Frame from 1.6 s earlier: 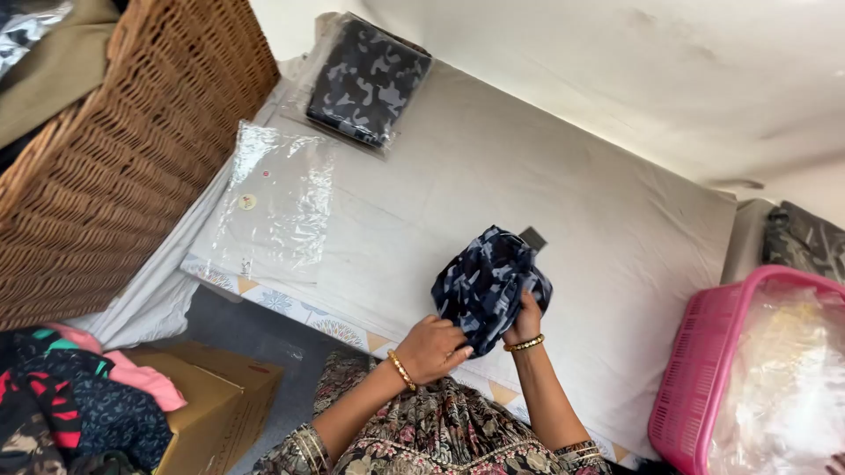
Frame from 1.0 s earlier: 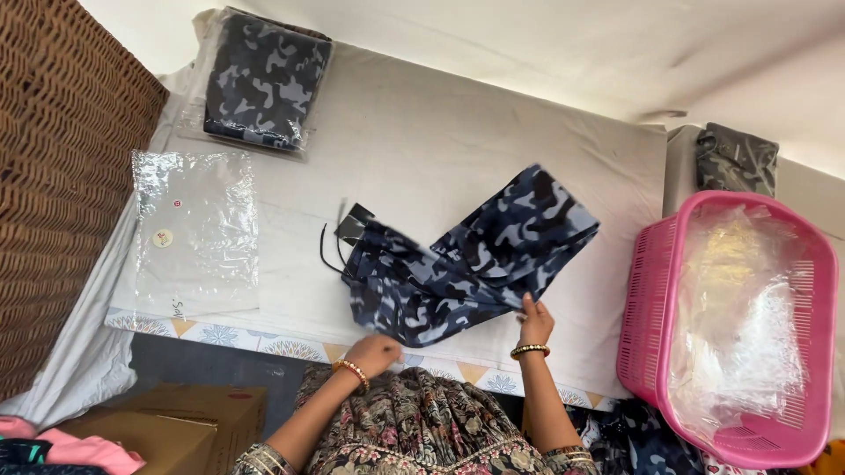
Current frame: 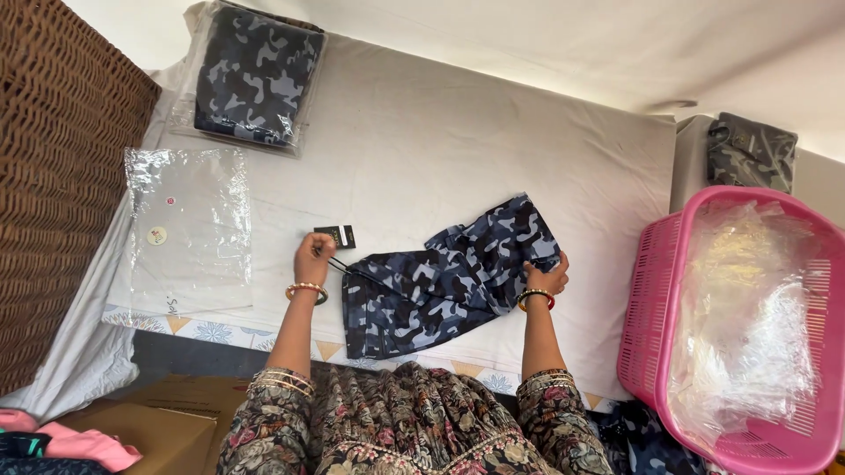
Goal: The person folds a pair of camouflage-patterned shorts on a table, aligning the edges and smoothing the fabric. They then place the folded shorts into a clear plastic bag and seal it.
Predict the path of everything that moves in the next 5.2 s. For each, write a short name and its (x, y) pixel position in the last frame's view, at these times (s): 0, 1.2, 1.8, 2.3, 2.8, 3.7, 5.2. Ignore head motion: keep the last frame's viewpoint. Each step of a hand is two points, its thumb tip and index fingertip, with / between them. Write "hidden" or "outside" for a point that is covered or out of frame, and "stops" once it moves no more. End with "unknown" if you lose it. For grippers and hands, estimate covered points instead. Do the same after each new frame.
blue camouflage pants: (449, 280) (429, 246) (496, 235) (496, 238) (431, 256) (343, 300) (395, 241)
left hand: (333, 241)/(331, 240) (357, 236)/(338, 226) (425, 269)/(419, 259) (440, 309)/(431, 261) (326, 267)/(339, 258) (167, 354)/(164, 335) (231, 255)/(222, 250)
right hand: (524, 264)/(563, 253) (420, 327)/(403, 316) (453, 273)/(457, 268) (436, 276)/(441, 275) (501, 309)/(497, 299) (485, 262)/(472, 263) (563, 306)/(573, 297)

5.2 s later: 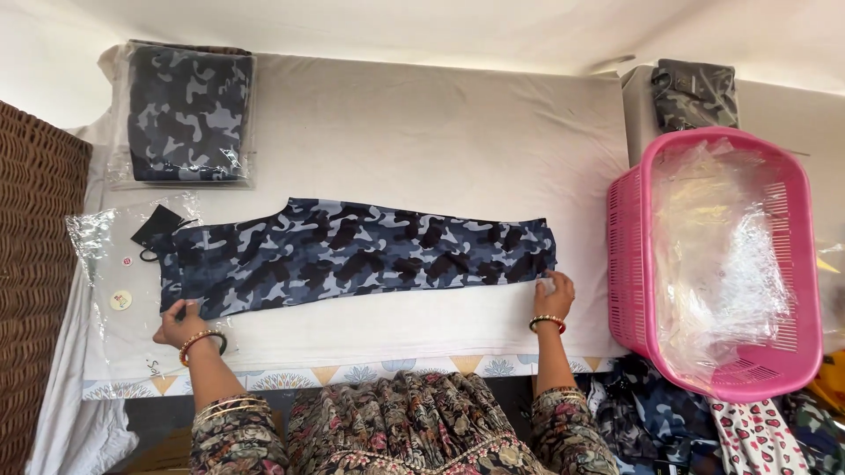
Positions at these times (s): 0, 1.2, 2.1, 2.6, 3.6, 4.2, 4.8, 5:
blue camouflage pants: (357, 253) (364, 251) (362, 266) (317, 266) (392, 261) stops
left hand: (192, 302)/(181, 299) (183, 297)/(178, 306) (379, 303)/(376, 297) (372, 268)/(364, 257) (400, 282)/(408, 268) (388, 281)/(386, 249) (409, 268)/(410, 257) (456, 260)/(444, 253)
right hand: (539, 282)/(547, 271) (567, 241)/(584, 241) (534, 270)/(555, 253) (422, 303)/(424, 276) (446, 259)/(459, 234) (403, 278)/(411, 243) (448, 262)/(457, 242) (467, 271)/(476, 249)

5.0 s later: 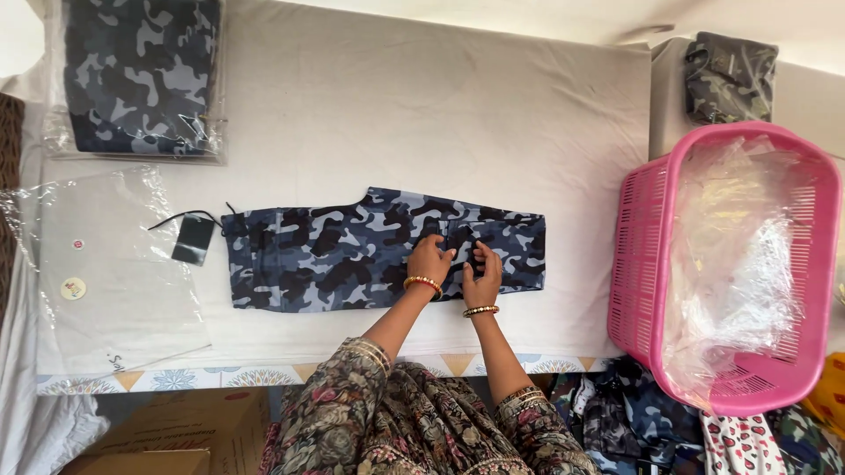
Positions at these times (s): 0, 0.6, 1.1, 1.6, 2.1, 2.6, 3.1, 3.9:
blue camouflage pants: (385, 251) (379, 246) (375, 251) (376, 245) (326, 249) (339, 252) (328, 261) (326, 255)
left hand: (453, 251)/(440, 242) (450, 254)/(436, 253) (446, 260)/(444, 236) (418, 264)/(414, 237) (334, 237)/(346, 230) (366, 243)/(350, 241) (300, 244)/(284, 248) (251, 213)/(243, 206)
right hand: (466, 265)/(477, 243) (493, 281)/(499, 264) (490, 265)/(499, 245) (519, 256)/(548, 239) (361, 291)/(366, 257) (413, 283)/(414, 265) (407, 279)/(405, 267) (376, 299)/(378, 266)

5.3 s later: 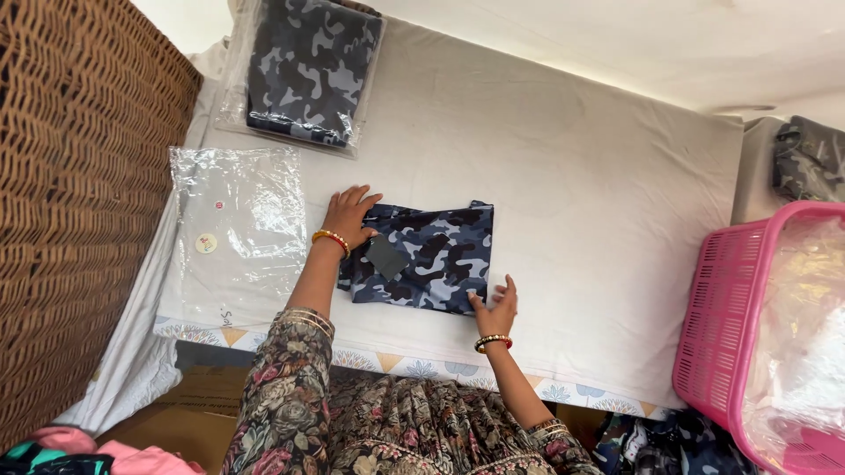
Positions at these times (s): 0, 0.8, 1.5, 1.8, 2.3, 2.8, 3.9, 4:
blue camouflage pants: (422, 257) (449, 258) (455, 259) (455, 260) (453, 260) (459, 259) (484, 273) (483, 275)
left hand: (374, 233)/(381, 194) (381, 275)/(382, 265) (385, 283)/(400, 267) (397, 288)/(405, 275) (403, 259)/(393, 250) (413, 263)/(401, 258) (442, 303)/(429, 295) (450, 313)/(435, 302)
right hand: (472, 294)/(511, 274) (442, 300)/(427, 273) (443, 285)/(444, 266) (425, 295)/(423, 271) (501, 282)/(538, 275) (441, 316)/(445, 327) (506, 297)/(513, 296) (516, 303)/(522, 298)

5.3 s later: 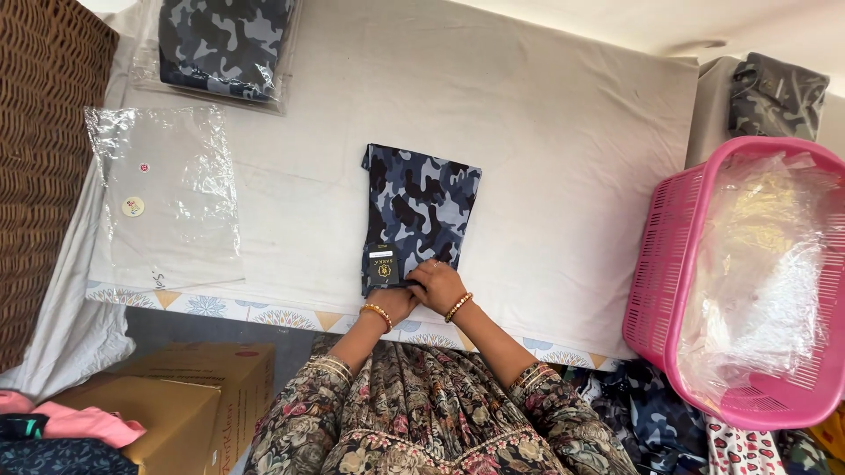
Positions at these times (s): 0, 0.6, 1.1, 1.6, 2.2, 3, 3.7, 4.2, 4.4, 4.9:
blue camouflage pants: (417, 218) (418, 222) (433, 219) (444, 223) (461, 227) (462, 211) (466, 207) (464, 207) (463, 206) (475, 216)
clear plastic bag with round stickers: (168, 198) (168, 198) (168, 198) (168, 198) (203, 187) (197, 200) (205, 203) stops
plain clear plastic bag: hidden hidden hidden hidden hidden hidden hidden (749, 259) (750, 254) (740, 176)
left hand: (420, 296)/(410, 298) (381, 252)/(355, 238) (439, 263)/(425, 233) (266, 287)/(250, 233) (283, 226)/(282, 222) (249, 254)/(239, 232) (452, 238)/(413, 205) (431, 248)/(412, 214) (429, 251)/(410, 218) (426, 223)/(418, 208)
right hand: (412, 287)/(409, 278) (449, 239)/(463, 228) (432, 236)/(457, 212) (453, 243)/(467, 210) (471, 243)/(485, 211) (460, 226)/(497, 196) (615, 249)/(622, 239) (680, 261)/(690, 241) (689, 259)/(712, 244) (710, 236)/(705, 237)

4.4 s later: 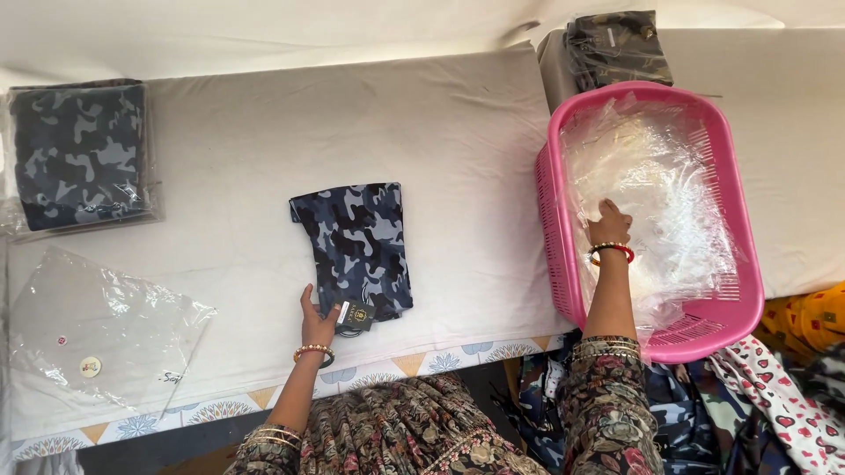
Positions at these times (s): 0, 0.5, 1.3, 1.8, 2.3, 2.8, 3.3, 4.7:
blue camouflage pants: (355, 253) (366, 260) (365, 265) (386, 267) (390, 264) (396, 268) (405, 261) (321, 267)
plain clear plastic bag: (634, 198) (543, 151) (256, 256) (249, 257) (241, 273) (243, 269) (247, 273) (231, 272)
left hand: (338, 308)/(309, 283) (317, 285)/(308, 273) (242, 309)/(193, 292) (335, 314)/(338, 283) (341, 313)/(348, 303) (306, 282)/(305, 271) (321, 277)/(324, 269) (270, 304)/(271, 295)
right hand: (585, 222)/(600, 201) (543, 213)/(537, 216) (391, 258)/(409, 233) (409, 278)/(418, 269) (428, 270)/(436, 257) (428, 317)/(458, 322) (435, 284)/(445, 281) (301, 287)/(291, 265)

